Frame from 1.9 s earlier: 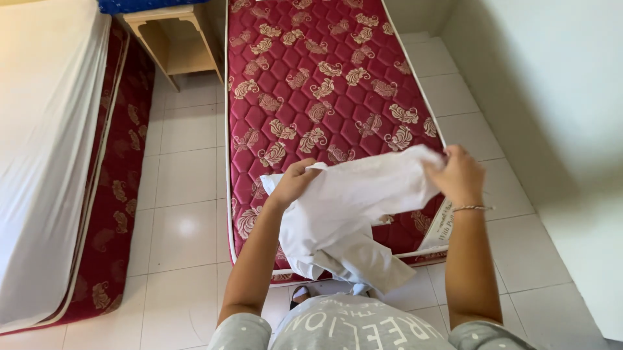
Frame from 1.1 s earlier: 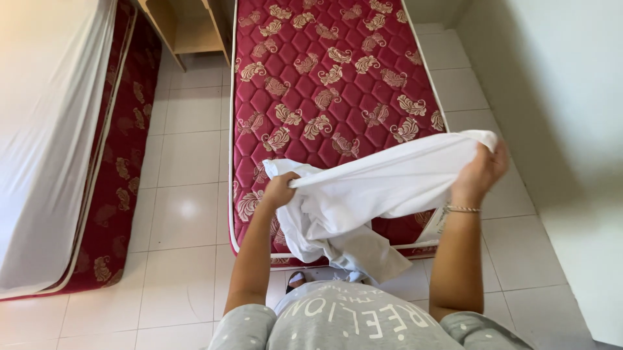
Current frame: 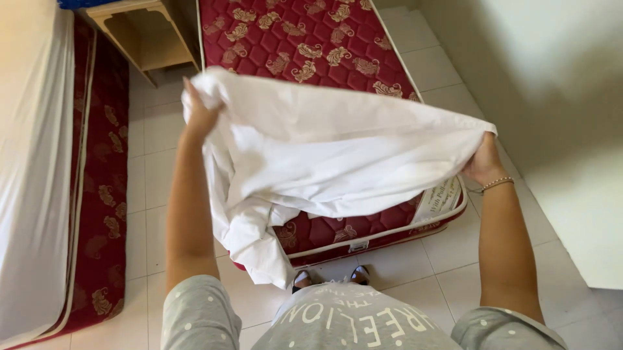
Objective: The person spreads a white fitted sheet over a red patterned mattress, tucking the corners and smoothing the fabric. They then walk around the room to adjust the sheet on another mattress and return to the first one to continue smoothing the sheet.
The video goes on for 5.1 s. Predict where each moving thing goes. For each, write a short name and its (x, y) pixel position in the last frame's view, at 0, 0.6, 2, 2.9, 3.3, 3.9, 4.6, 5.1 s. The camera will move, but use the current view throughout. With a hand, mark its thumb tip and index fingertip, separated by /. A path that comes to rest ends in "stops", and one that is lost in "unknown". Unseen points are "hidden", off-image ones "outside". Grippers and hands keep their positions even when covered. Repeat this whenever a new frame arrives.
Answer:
white fitted sheet: (316, 156) (307, 179) (577, 156) (597, 118) (556, 112) (529, 74) (463, 5) outside
left hand: (224, 104)/(182, 78) (428, 193)/(433, 153) outside outside outside (535, 38)/(524, 46) outside outside
right hand: (489, 123)/(456, 127) (499, 163)/(496, 140) outside outside outside (583, 17)/(569, 26) outside outside

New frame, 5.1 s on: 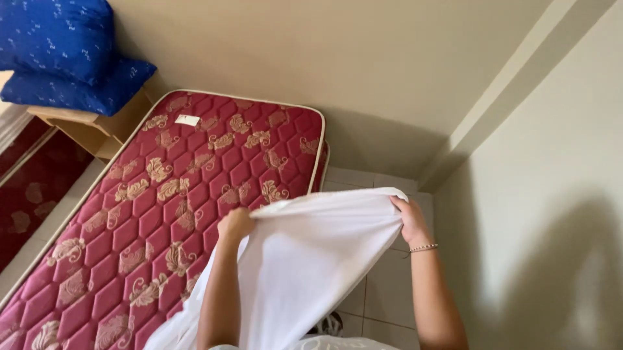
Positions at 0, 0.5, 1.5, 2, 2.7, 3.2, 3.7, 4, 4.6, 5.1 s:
white fitted sheet: (287, 267) (287, 179) (276, 138) (275, 132) (278, 133) (274, 136) (268, 129) (269, 154) (257, 171) (248, 151)
left hand: (255, 220)/(249, 217) (238, 123)/(221, 121) (245, 96)/(239, 96) (266, 94)/(248, 83) (272, 91)/(260, 89) (246, 106)/(229, 100) (229, 93)/(224, 95) (274, 75)/(261, 42) (236, 85)/(232, 86) (161, 37)/(160, 38)
right hand: (394, 196)/(387, 195) (377, 125)/(370, 128) (342, 113)/(339, 111) (331, 112)/(328, 106) (330, 106)/(327, 112) (347, 115)/(345, 121) (319, 66)/(314, 65) (285, 83)/(277, 81) (283, 109)/(271, 112) (274, 105)/(277, 111)

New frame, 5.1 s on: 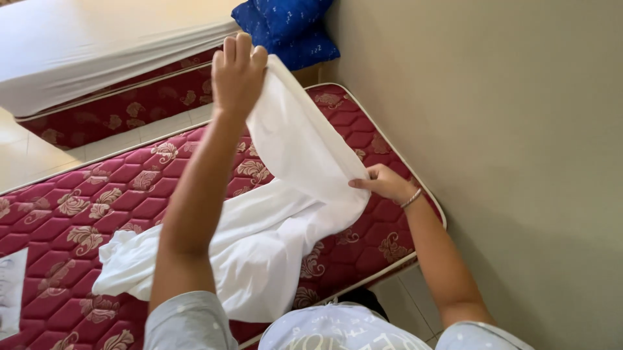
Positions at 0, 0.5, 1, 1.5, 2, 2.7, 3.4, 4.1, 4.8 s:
white fitted sheet: (265, 219) (243, 226) (236, 237) (233, 220) (248, 243) (275, 278) (162, 162) (255, 222) (239, 234)
left hand: (259, 55)/(256, 55) (341, 191)/(350, 156) (270, 182)/(264, 177) (105, 292)/(98, 286) outside (150, 330)/(150, 324) outside outside (285, 277)/(269, 261)
right hand: (351, 186)/(357, 190) (344, 126)/(339, 138) (361, 77)/(324, 68) (448, 72)/(429, 62) (449, 146)/(433, 132) (384, 273)/(376, 277) (406, 10)/(417, 3) (449, 167)/(438, 156) (414, 209)/(409, 196)

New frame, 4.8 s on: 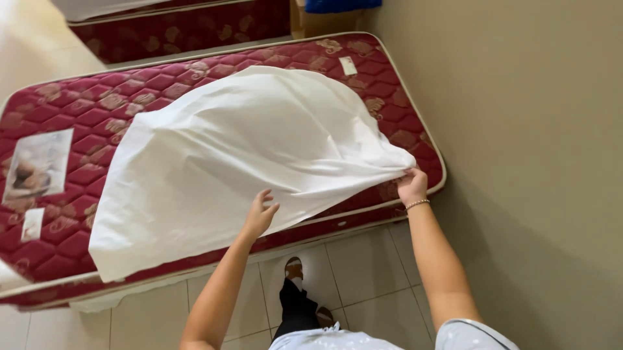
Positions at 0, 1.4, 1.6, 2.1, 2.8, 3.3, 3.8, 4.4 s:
white fitted sheet: (243, 160) (360, 162) (369, 163) (373, 142) (370, 151) (381, 172) (363, 145) (247, 142)
left hand: (276, 203)/(266, 189) (415, 170)/(414, 172) (410, 158)/(416, 157) (435, 153)/(437, 146) (433, 150)/(424, 133) (435, 152)/(426, 147) (417, 146)/(412, 136) (322, 172)/(302, 156)
right hand: (408, 165)/(407, 154) (465, 200)/(455, 199) (463, 208)/(455, 206) (452, 216)/(454, 206) (451, 212)/(445, 215) (450, 207)/(445, 210) (442, 187)/(441, 189) (332, 177)/(338, 164)

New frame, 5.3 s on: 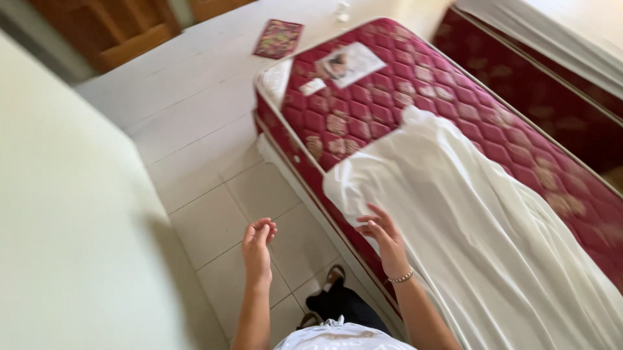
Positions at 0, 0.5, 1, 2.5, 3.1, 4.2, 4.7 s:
left hand: (264, 226)/(270, 222) (153, 158)/(159, 156) (73, 81)/(80, 80) outside outside outside outside
right hand: (369, 224)/(364, 208) (245, 122)/(243, 114) (153, 60)/(147, 63) outside outside outside outside

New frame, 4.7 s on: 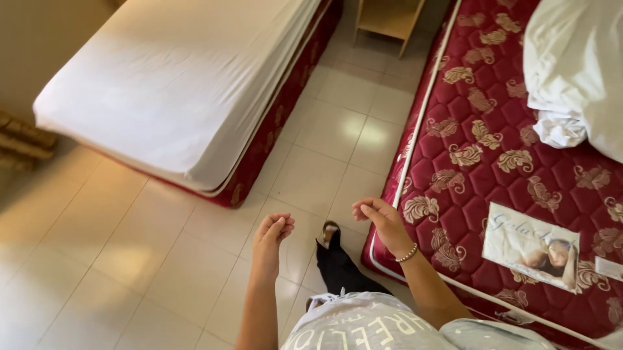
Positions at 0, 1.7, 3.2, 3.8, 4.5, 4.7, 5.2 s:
white fitted sheet: (579, 68) (579, 68) (579, 68) (579, 68) (611, 57) (610, 32) (590, 20)
left hand: (280, 220)/(288, 216) (423, 9)/outside outside (509, 15)/(517, 8) (503, 22)/(509, 18) (503, 23)/(508, 20) (521, 2)/(519, 15)
right hand: (363, 208)/(354, 208) outside outside/(492, 9) (515, 19)/(526, 20) (571, 33)/(583, 34) (557, 9)/(558, 12) outside

